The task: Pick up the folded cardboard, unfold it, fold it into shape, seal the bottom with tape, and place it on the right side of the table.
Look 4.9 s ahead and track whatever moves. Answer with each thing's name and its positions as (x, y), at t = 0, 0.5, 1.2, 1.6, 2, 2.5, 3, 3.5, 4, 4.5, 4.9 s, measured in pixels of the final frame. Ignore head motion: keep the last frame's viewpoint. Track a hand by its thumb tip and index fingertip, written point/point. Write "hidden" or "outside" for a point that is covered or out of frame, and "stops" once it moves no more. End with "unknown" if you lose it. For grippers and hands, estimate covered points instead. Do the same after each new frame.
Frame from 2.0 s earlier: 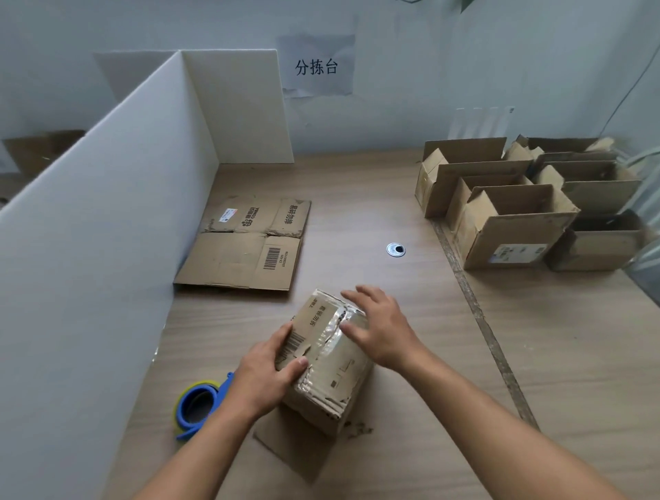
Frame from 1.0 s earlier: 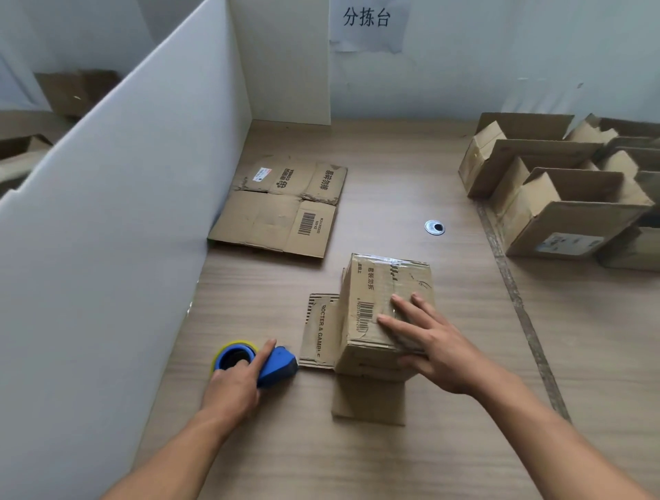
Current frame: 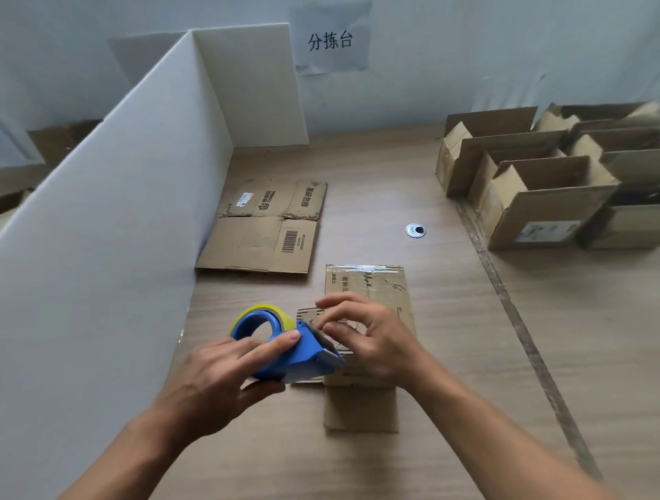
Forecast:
blue tape dispenser: (286, 345) (323, 361) (284, 343) (275, 338) (276, 340) (277, 345) stops
left hand: (284, 376)/(293, 324) (305, 384)/(327, 321) (296, 348)/(322, 311) (287, 343)/(312, 312) (288, 344)/(307, 327) (295, 345)/(306, 330) (294, 345)/(309, 326) stops
right hand: (327, 326)/(318, 327) (397, 331)/(395, 338) (436, 350)/(437, 360) (433, 348)/(434, 359) (422, 353)/(423, 366) (404, 354)/(414, 352) (404, 366)/(406, 350) (407, 371)/(417, 352) (404, 370)/(404, 375) (397, 367)/(408, 366) (400, 364)/(399, 370)

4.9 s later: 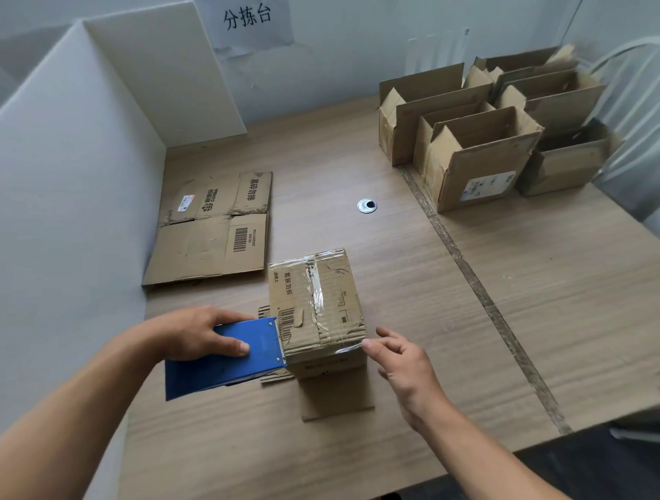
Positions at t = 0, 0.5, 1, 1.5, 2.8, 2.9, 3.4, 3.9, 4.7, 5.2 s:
blue tape dispenser: (224, 357) (224, 357) (226, 356) (190, 370) (231, 363) (229, 362) (239, 358) (217, 369) (209, 377) (209, 377)
left hand: (251, 351)/(263, 324) (252, 350)/(261, 323) (253, 348)/(262, 324) (203, 363)/(221, 345) (245, 349)/(255, 341) (245, 343)/(255, 333) (250, 336)/(251, 322) (232, 366)/(229, 330) (286, 361)/(282, 333) (292, 357)/(271, 306)
right hand: (362, 344)/(361, 350) (356, 341)/(377, 330) (299, 358)/(290, 323) (301, 347)/(288, 319) (290, 348)/(278, 318) (280, 348)/(276, 319) (280, 346)/(282, 321) (285, 351)/(284, 320) (286, 348)/(284, 319) (290, 338)/(280, 320)

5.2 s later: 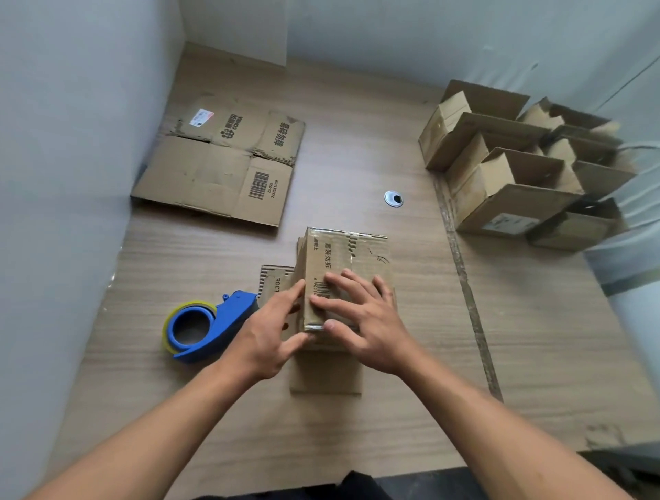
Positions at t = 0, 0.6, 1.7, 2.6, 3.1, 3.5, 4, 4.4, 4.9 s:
small P&G cardboard box: (342, 294) (349, 293) (343, 325) (389, 296) (343, 319) (319, 354) (304, 353) (308, 344) (309, 345)
left hand: (312, 336)/(304, 278) (330, 328)/(306, 277) (315, 309)/(300, 290) (382, 312)/(370, 264) (308, 352)/(290, 290) (281, 391)/(261, 308) (259, 375)/(245, 295) (255, 357)/(247, 294) (264, 382)/(258, 329)
right hand: (326, 320)/(312, 296) (363, 300)/(397, 273) (381, 286)/(388, 281) (443, 295)/(415, 304) (398, 367)/(408, 309) (400, 353)/(398, 319) (340, 331)/(353, 293) (371, 283)/(370, 295) (369, 388)/(370, 360)

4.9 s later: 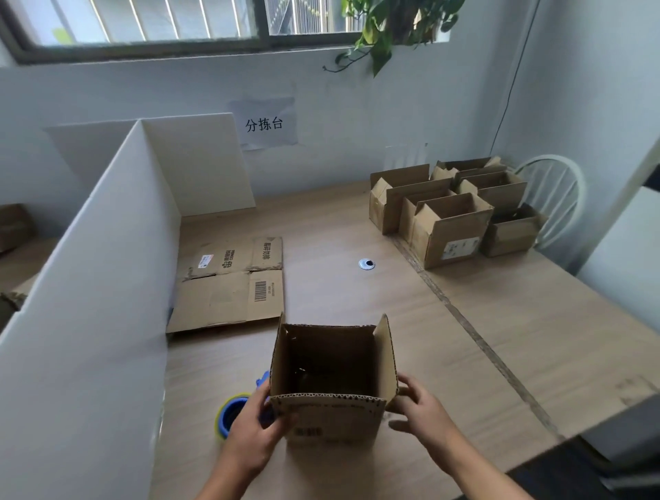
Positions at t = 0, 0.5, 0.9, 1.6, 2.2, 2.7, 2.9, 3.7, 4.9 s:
small P&G cardboard box: (332, 383) (359, 370) (420, 346) (552, 284) (566, 266) (536, 255) (539, 255) (520, 247) (520, 247)
left hand: (304, 414)/(288, 379) (324, 365)/(308, 336) (385, 328)/(371, 299) (494, 267)/(489, 257) (538, 250)/(527, 241) (529, 249)/(517, 244) (526, 254)/(512, 251) (511, 288)/(498, 282) (276, 369)/(265, 359)
right hand: (389, 400)/(382, 378) (380, 404)/(412, 346) (440, 355)/(474, 326) (606, 275)/(620, 266) (617, 252)/(632, 240) (585, 240)/(591, 228) (588, 241)/(597, 223) (578, 285)/(577, 289) (330, 326)/(327, 318)

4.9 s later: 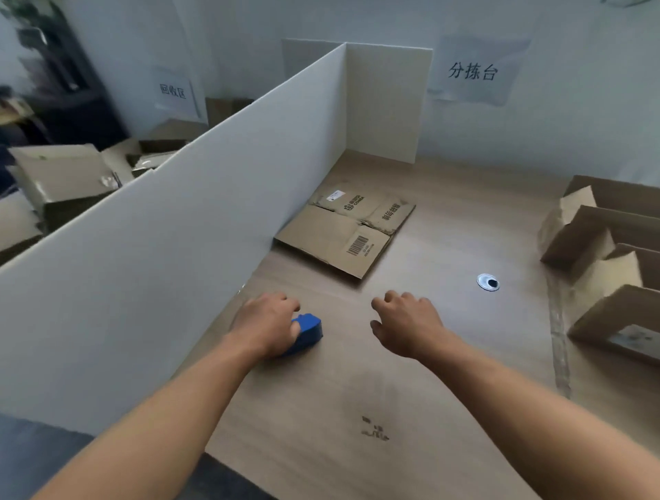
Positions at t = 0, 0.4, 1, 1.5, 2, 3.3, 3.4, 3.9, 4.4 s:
CONBA cardboard box: (348, 226) (348, 226) (360, 233) (431, 248) (459, 317) (415, 328) (413, 330) (406, 334) (385, 340)
left hand: (296, 317)/(298, 303) (289, 253)/(292, 246) (288, 256)/(289, 250) (351, 238)/(332, 215) (371, 256)/(345, 233) (329, 297)/(328, 285) (318, 300)/(322, 286) (315, 267)/(323, 271) (326, 263)/(324, 269)
right hand: (372, 317)/(378, 308) (333, 265)/(340, 260) (354, 239)/(346, 225) (474, 259)/(475, 252) (581, 372)/(563, 346) (554, 381)/(559, 356) (551, 370)/(596, 354) (481, 334)/(497, 299) (498, 406)/(491, 395)

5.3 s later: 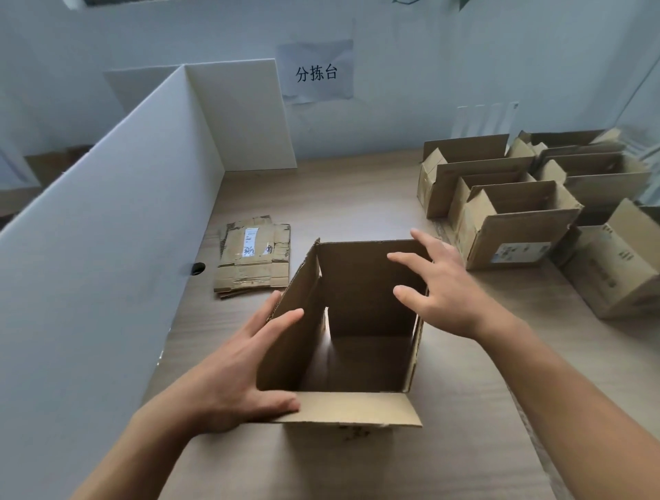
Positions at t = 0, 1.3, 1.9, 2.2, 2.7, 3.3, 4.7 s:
CONBA cardboard box: (345, 335) (360, 338) (342, 341) (347, 351) (330, 360) (344, 393) (339, 390)
left hand: (307, 403)/(309, 309) (332, 348)/(317, 279) (342, 379)/(329, 349) (323, 359)/(317, 340) (302, 350)/(284, 319) (323, 379)/(306, 345) (301, 377)/(297, 352)
right hand: (395, 288)/(386, 255) (414, 291)/(377, 286) (351, 321)/(349, 271) (350, 331)/(356, 269) (360, 346)/(362, 296) (377, 382)/(383, 359) (340, 383)/(343, 355)

